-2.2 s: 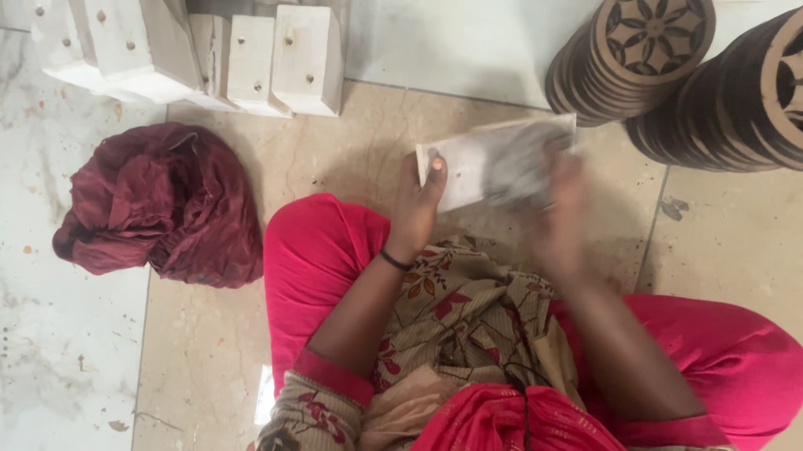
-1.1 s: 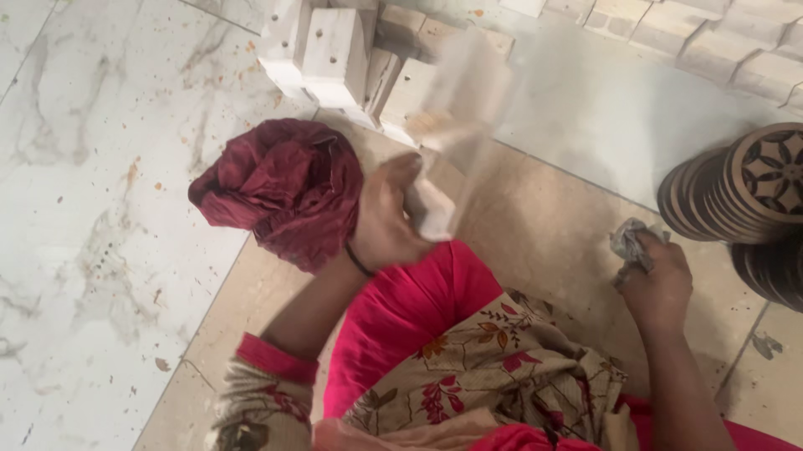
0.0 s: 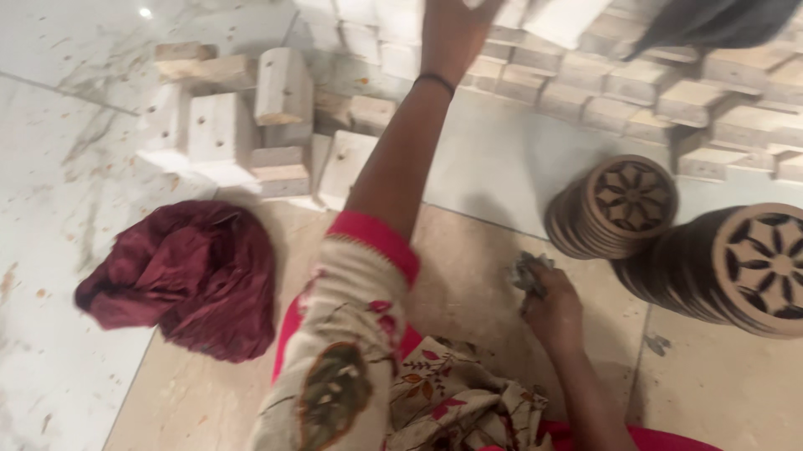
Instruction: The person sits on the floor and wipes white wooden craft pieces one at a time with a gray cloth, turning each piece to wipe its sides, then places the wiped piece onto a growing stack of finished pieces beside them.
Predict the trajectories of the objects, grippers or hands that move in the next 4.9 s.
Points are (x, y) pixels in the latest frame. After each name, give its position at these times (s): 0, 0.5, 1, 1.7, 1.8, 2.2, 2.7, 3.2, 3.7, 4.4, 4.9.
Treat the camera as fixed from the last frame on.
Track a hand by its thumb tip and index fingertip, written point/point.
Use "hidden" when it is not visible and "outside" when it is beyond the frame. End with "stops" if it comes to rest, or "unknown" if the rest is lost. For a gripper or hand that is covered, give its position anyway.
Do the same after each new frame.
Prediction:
gray cloth: (531, 276) (512, 281) (526, 275) (545, 275) (528, 274) (538, 274) (509, 297) (572, 271) (570, 279) (534, 285) (530, 280)
white wooden craft piece: hidden hidden hidden (492, 267) (490, 274) (506, 280) (516, 282) (504, 276) (504, 278) (506, 285) (509, 277)
right hand: (528, 289)/(524, 254) (514, 292)/(508, 251) (534, 284)/(531, 241) (552, 274)/(558, 253) (536, 270)/(543, 249) (497, 314)/(540, 256) (501, 325)/(514, 278) (563, 286)/(560, 268) (567, 289)/(560, 266) (525, 304)/(541, 278) (532, 300)/(531, 280)

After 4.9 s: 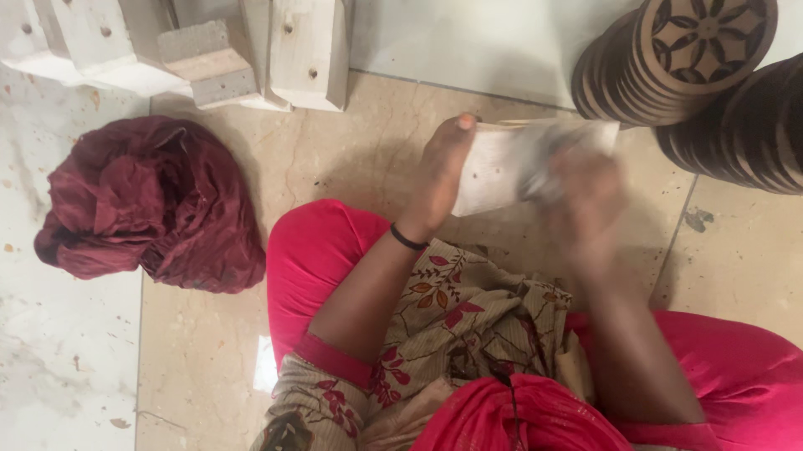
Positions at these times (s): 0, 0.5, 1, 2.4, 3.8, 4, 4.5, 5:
gray cloth: (552, 163) (623, 151) (593, 143) (619, 128) (506, 163) (601, 141) (605, 128) (515, 149)
white wooden craft piece: (527, 163) (534, 159) (523, 151) (536, 165) (539, 157) (525, 144) (523, 145) (542, 159)
left hand: (464, 119)/(479, 123) (462, 112)/(474, 126) (447, 102)/(466, 128) (479, 122)/(489, 126) (468, 116)/(484, 124) (434, 100)/(448, 96) (435, 102)/(442, 95) (466, 118)/(481, 122)
right hand: (555, 186)/(554, 162) (626, 165)/(620, 135) (582, 176)/(575, 143) (614, 159)/(623, 130) (507, 201)/(501, 193) (600, 162)/(590, 150) (594, 153)/(594, 130) (511, 174)/(509, 167)

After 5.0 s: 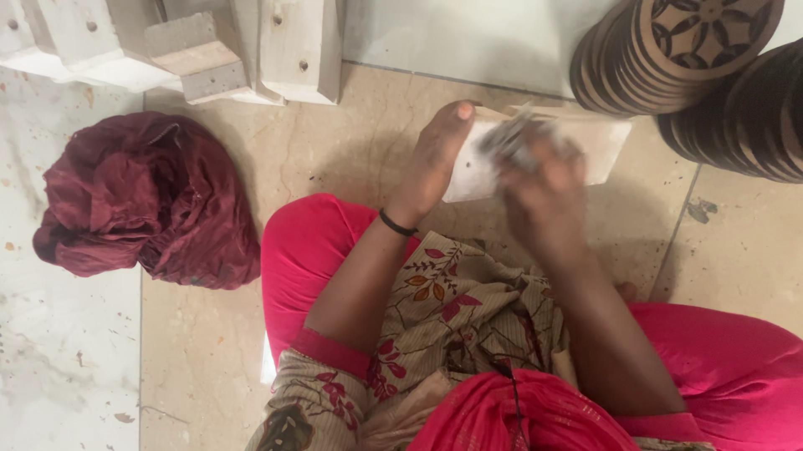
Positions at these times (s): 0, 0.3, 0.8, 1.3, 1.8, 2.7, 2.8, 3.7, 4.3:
gray cloth: (512, 140) (628, 124) (634, 129) (620, 129) (624, 135) (539, 143) (578, 130) (601, 163) (606, 150)
white wooden craft piece: (540, 150) (528, 148) (530, 141) (529, 145) (529, 153) (511, 155) (518, 150) (518, 152) (533, 147)
left hand: (461, 109)/(477, 113) (446, 98)/(465, 119) (430, 93)/(457, 96) (478, 131)/(464, 103) (492, 156)/(481, 91) (482, 180)/(482, 107) (475, 173)/(478, 100) (480, 189)/(496, 123) (474, 167)/(492, 168)
right hand: (508, 166)/(506, 158) (619, 142)/(621, 116) (618, 141)/(617, 115) (615, 140)/(618, 112) (619, 138)/(627, 101) (560, 177)/(547, 153) (598, 163)/(591, 136) (615, 165)/(622, 141) (605, 175)/(598, 144)

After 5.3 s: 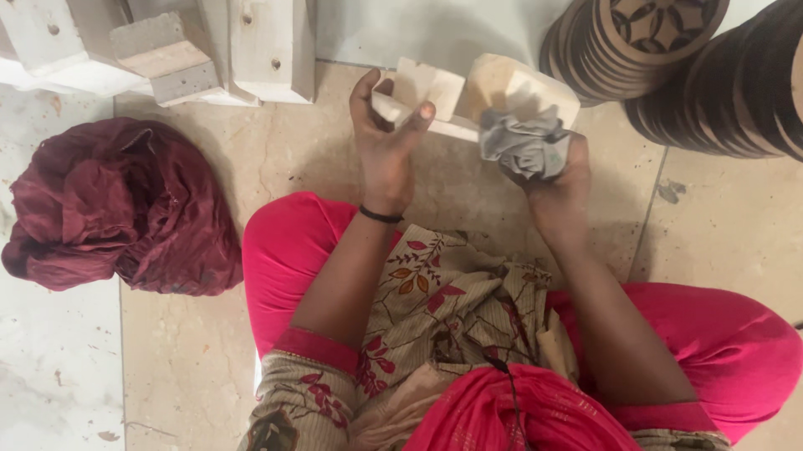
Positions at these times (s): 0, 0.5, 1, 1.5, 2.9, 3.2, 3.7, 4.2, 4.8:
gray cloth: (524, 142) (581, 128) (565, 169) (574, 174) (595, 177) (670, 257) (543, 150) (538, 178) (556, 112)
white wooden craft piece: (470, 105) (467, 112) (492, 135) (487, 127) (494, 150) (497, 134) (495, 144) (476, 118) (473, 119)
left hand: (427, 110)/(378, 74) (447, 130)/(401, 71) (486, 181)/(457, 93) (487, 175)/(455, 87) (493, 197)/(485, 105) (489, 181)/(468, 85) (498, 198)/(458, 74) (469, 163)/(421, 61) (455, 158)/(414, 60)
right hand: (508, 164)/(540, 133) (615, 155)/(635, 125) (604, 142)/(644, 125) (569, 182)/(583, 154) (632, 199)/(668, 167) (712, 265)/(754, 244) (533, 171)/(545, 127) (560, 219)/(548, 200) (556, 143)/(557, 114)

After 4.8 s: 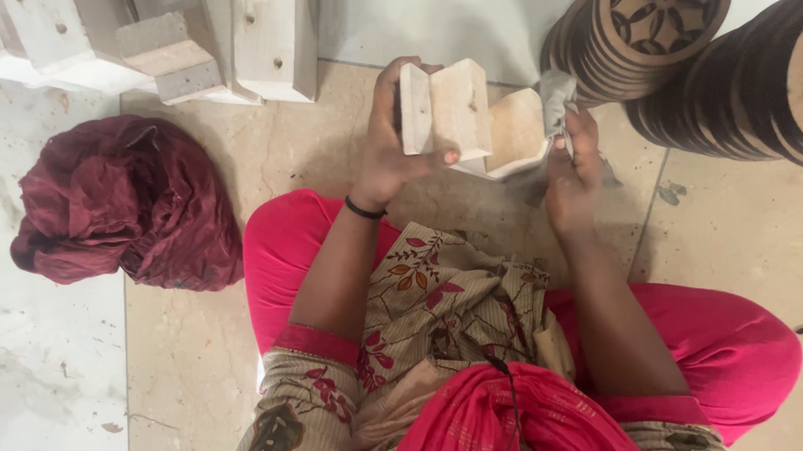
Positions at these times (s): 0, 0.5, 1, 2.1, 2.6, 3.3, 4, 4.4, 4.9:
gray cloth: (557, 113) (535, 138) (560, 135) (551, 136) (693, 196) (601, 144) (523, 127) (534, 165) (506, 139)
white wooden craft piece: (473, 119) (464, 118) (499, 157) (494, 144) (486, 120) (469, 121) (457, 155) (454, 140) (447, 131)
left hand: (454, 158)/(415, 60) (472, 163)/(424, 66) (516, 203)/(476, 109) (502, 190)/(464, 93) (470, 162)/(426, 61) (423, 96)/(411, 65) (430, 131)/(427, 100) (403, 106)/(396, 83) (418, 95)/(395, 88)
right hand: (557, 144)/(558, 115) (538, 167)/(557, 130) (496, 174)/(503, 142) (515, 209)/(495, 184) (707, 217)/(713, 189) (627, 142)/(625, 113) (503, 175)/(523, 121) (547, 196)/(540, 144) (526, 169)/(513, 132)

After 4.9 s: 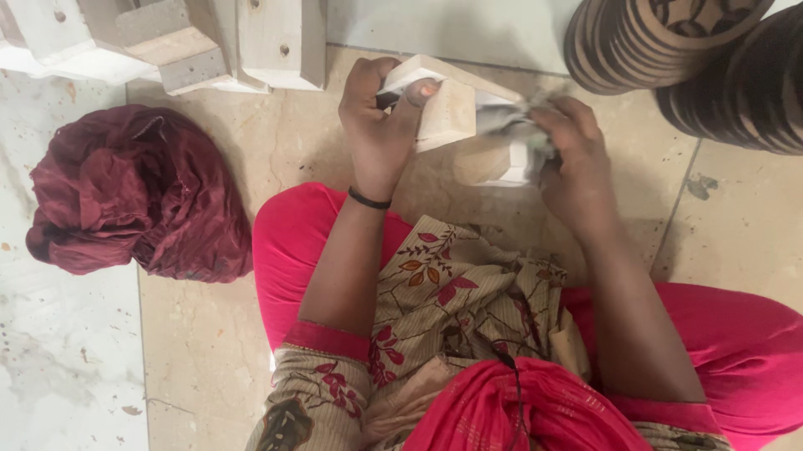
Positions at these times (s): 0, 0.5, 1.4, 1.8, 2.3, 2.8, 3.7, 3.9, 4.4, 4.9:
gray cloth: (524, 128) (589, 134) (585, 107) (612, 120) (551, 180) (570, 144) (590, 130) (519, 177) (544, 134) (524, 143)
white wooden craft piece: (462, 120) (453, 113) (461, 111) (478, 113) (475, 118) (480, 127) (508, 149) (495, 147) (499, 147) (477, 141)
left hand: (431, 82)/(407, 74) (428, 77)/(401, 77) (421, 72)/(396, 76) (434, 77)/(404, 72) (439, 84)/(407, 70) (452, 98)/(423, 83) (469, 127)/(463, 107) (469, 133)/(478, 113) (459, 126)/(468, 105) (475, 117)/(428, 88)
right hand: (545, 160)/(532, 120) (599, 147)/(597, 110) (590, 152)/(607, 104) (599, 135)/(612, 96) (549, 197)/(544, 175) (563, 144)/(567, 116) (609, 138)/(604, 109) (562, 188)/(555, 151) (585, 160)/(577, 118) (543, 152)/(534, 122)

